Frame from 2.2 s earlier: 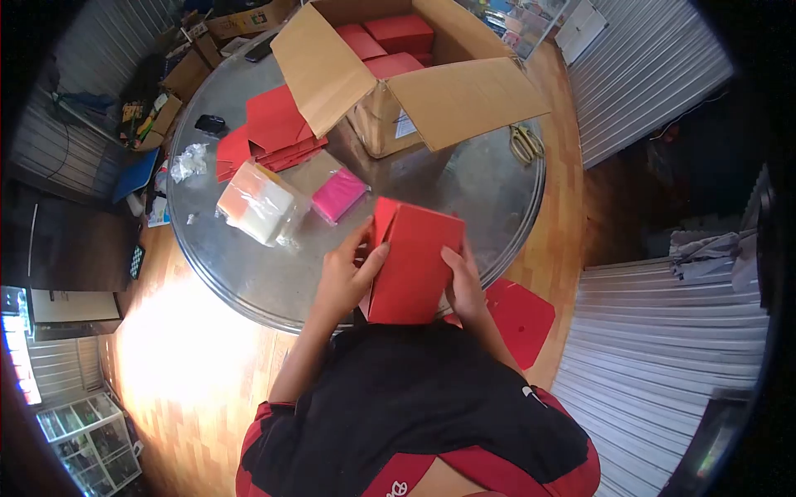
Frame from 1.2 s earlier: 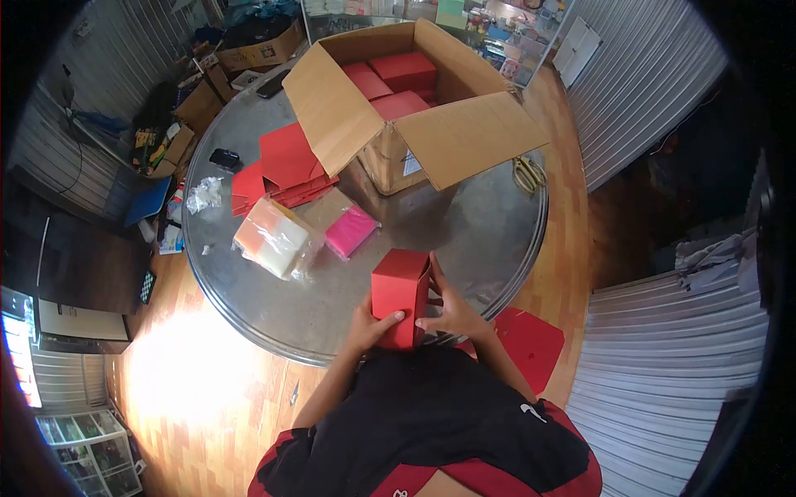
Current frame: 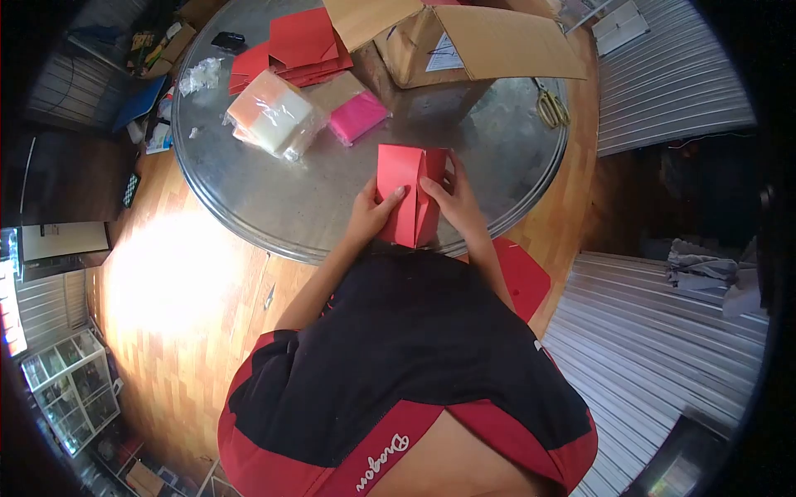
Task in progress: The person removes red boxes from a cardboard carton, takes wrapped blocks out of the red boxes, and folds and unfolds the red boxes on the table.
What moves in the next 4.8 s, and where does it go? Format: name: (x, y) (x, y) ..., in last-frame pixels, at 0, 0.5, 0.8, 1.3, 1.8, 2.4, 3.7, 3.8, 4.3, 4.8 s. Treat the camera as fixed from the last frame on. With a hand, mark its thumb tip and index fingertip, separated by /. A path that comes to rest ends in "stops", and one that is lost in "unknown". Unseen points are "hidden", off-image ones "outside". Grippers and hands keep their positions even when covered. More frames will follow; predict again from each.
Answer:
red folding box: (412, 193) (413, 194) (407, 189) (413, 201) (409, 206) (530, 166) (455, 174) (454, 174) (438, 158) (483, 166)
pink and cream wrapped block: hidden (400, 192) (402, 199) (397, 197) (375, 164) (333, 106) (350, 110) stops
left hand: (401, 189)/(395, 177) (368, 176)/(369, 162) (374, 174)/(362, 150) (403, 197)/(380, 183) (414, 206)/(418, 198) (314, 111)/(307, 126) (440, 189)/(429, 153) (440, 189)/(429, 154) (443, 174)/(391, 127) (461, 223)/(449, 146)
right hand: (423, 180)/(446, 154) (483, 170)/(475, 147) (438, 191)/(456, 156) (460, 207)/(453, 173) (461, 220)/(447, 196) (563, 207)/(543, 180) (474, 182)/(495, 164) (480, 183)/(502, 165) (455, 194)/(494, 157) (474, 199)/(548, 174)

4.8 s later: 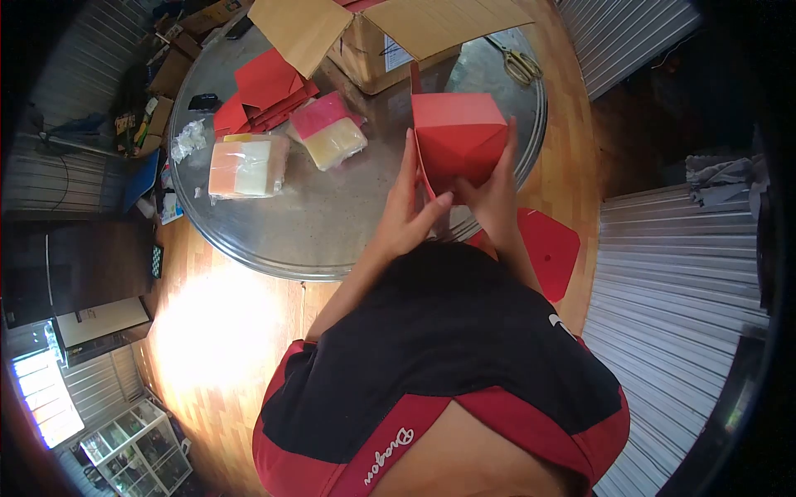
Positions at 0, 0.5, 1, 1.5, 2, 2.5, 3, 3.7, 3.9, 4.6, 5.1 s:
red folding box: (458, 140) (454, 139) (450, 141) (321, 102) (262, 97) stops
orange and white wrapped block: (243, 168) (243, 168) (243, 168) (243, 168) (243, 168) (214, 177) (306, 280) stops
left hand: (445, 198)/(409, 131) (453, 202)/(423, 128) (480, 220)/(476, 162) (254, 182)/(257, 168) (217, 111)/(220, 121) (412, 144)/(422, 137) (605, 211)/(602, 209) (639, 209)/(642, 218) (645, 215)/(646, 223) (603, 214)/(605, 221) (354, 293)/(361, 291)
right hand: (456, 173)/(519, 125) (529, 179)/(502, 129) (528, 194)/(479, 159) (441, 172)/(401, 144) (364, 205)/(356, 186) (348, 256)/(346, 251) (439, 284)/(432, 280) (496, 253)/(489, 250) (499, 255)/(492, 252) (448, 305)/(444, 298) (372, 319)/(378, 314)

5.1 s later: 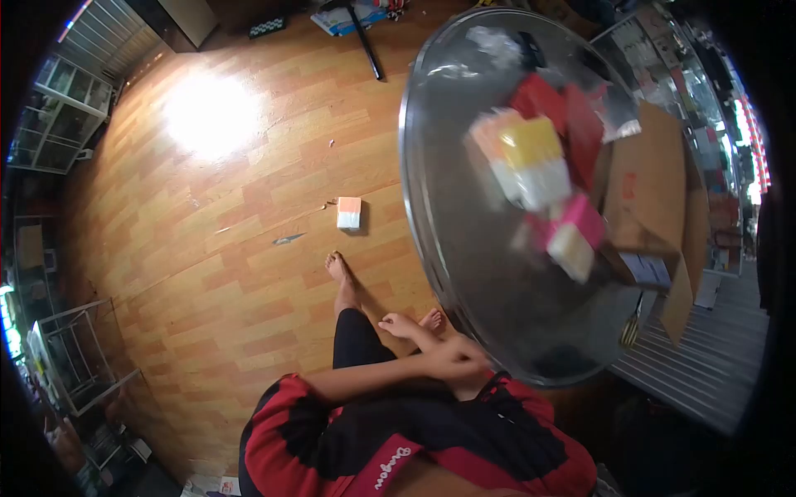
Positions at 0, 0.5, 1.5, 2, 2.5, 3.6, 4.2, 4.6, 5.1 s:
orange and white wrapped block: (350, 212) (350, 212) (333, 211) (533, 133) (579, 179) stops
red folding box: (670, 232) (670, 232) (670, 232) (670, 232) (670, 232) (595, 356) (589, 341) (568, 337) (543, 329)
left hand: (482, 364)/(482, 365) (340, 215)/(327, 211) (333, 216)/(326, 216) (536, 153)/(521, 134) (703, 238)/(708, 221) (587, 388)/(625, 359) (559, 372)/(588, 318) (544, 351)/(585, 293) (515, 339)/(572, 281)
right hand: (375, 329)/(379, 327) (330, 286)/(329, 296) (341, 291)/(344, 291) (520, 299)/(499, 286) (585, 337)/(592, 325) (621, 375)/(623, 362) (595, 365)/(605, 349) (567, 370)/(578, 346) (538, 358)/(554, 319)

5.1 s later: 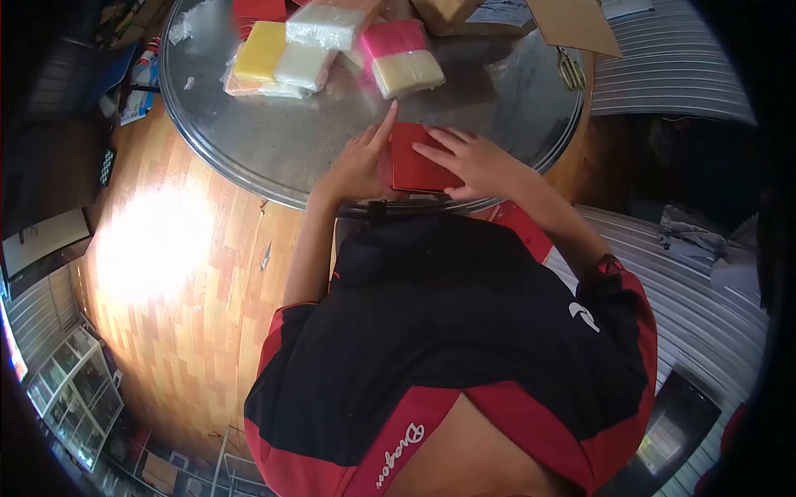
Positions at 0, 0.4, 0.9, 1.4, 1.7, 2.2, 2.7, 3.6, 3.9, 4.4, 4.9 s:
red folding box: (429, 158) (428, 170) (441, 162) (490, 200) (510, 178) (499, 164) (442, 127) (474, 91) stops
orange and cream wrapped block: hidden hidden (448, 167) (497, 217) (505, 202) (475, 197) (625, 116) (414, 141) (418, 145) (460, 148) (451, 154)
left hand: (401, 195)/(393, 103) (399, 201)/(410, 115) (409, 186)/(389, 90) (454, 240)/(519, 132) (446, 228)/(471, 102) (442, 211)/(431, 90) (407, 183)/(389, 105) (397, 125)/(381, 108) (403, 129)/(388, 110) (442, 198)/(362, 104) (437, 169)/(402, 129)
right hand: (450, 186)/(419, 146) (452, 196)/(410, 147) (476, 158)/(473, 121) (505, 109)/(486, 108) (550, 106)/(539, 105) (475, 190)/(471, 180) (636, 111)/(632, 100) (414, 136)/(428, 103) (420, 140)/(437, 108) (493, 188)/(533, 91) (462, 160)/(483, 126)

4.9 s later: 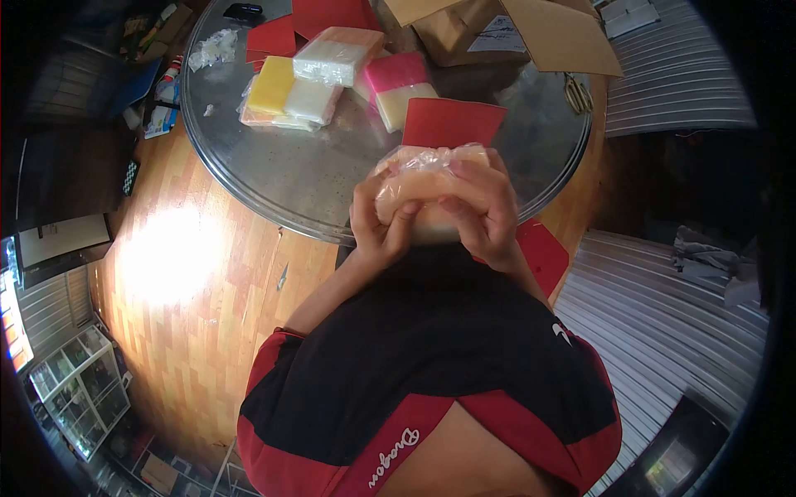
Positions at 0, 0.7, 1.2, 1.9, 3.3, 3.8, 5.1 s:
red folding box: (453, 127) (453, 127) (447, 165) (402, 139) (556, 127) (551, 122) (540, 173)
orange and cream wrapped block: (432, 191) (382, 162) (288, 79) stops
left hand: (419, 206)/(386, 169) (359, 159)/(342, 147) (275, 96)/(230, 106) (409, 203)/(423, 175) (541, 150)/(505, 103) (526, 159)/(486, 120) (517, 186)/(504, 144)
right hand: (439, 199)/(456, 166) (424, 163)/(431, 131) (473, 184)/(494, 157) (501, 157)/(476, 139) (561, 161)/(551, 114) (554, 173)/(574, 102) (538, 228)/(520, 158)

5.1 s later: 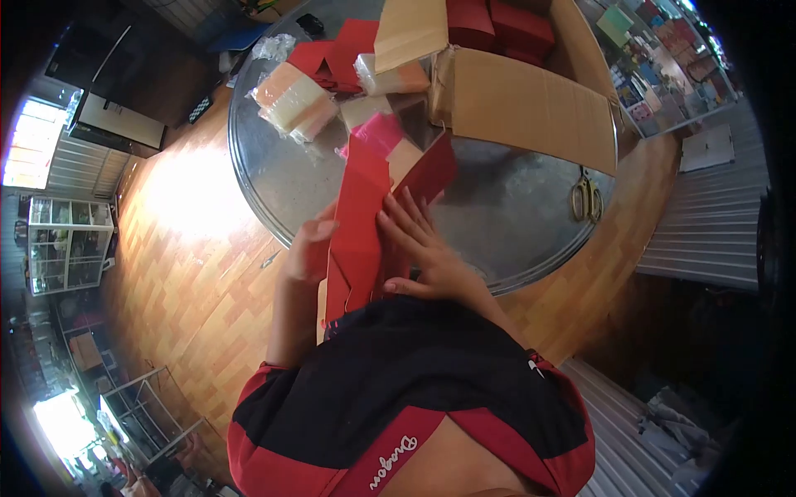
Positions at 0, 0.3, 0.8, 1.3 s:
orange and white wrapped block: (389, 75) (389, 75) (383, 72) (361, 98)
red folding box: (371, 224) (333, 216) (215, 127) (295, 33)
left hand: (315, 219)/(366, 191) (335, 254)/(342, 205) (154, 182)/(160, 179) (255, 30)/(263, 32)
right hand: (382, 288)/(382, 210) (370, 264)/(351, 219) (360, 88)/(374, 62) (353, 118)/(335, 95)

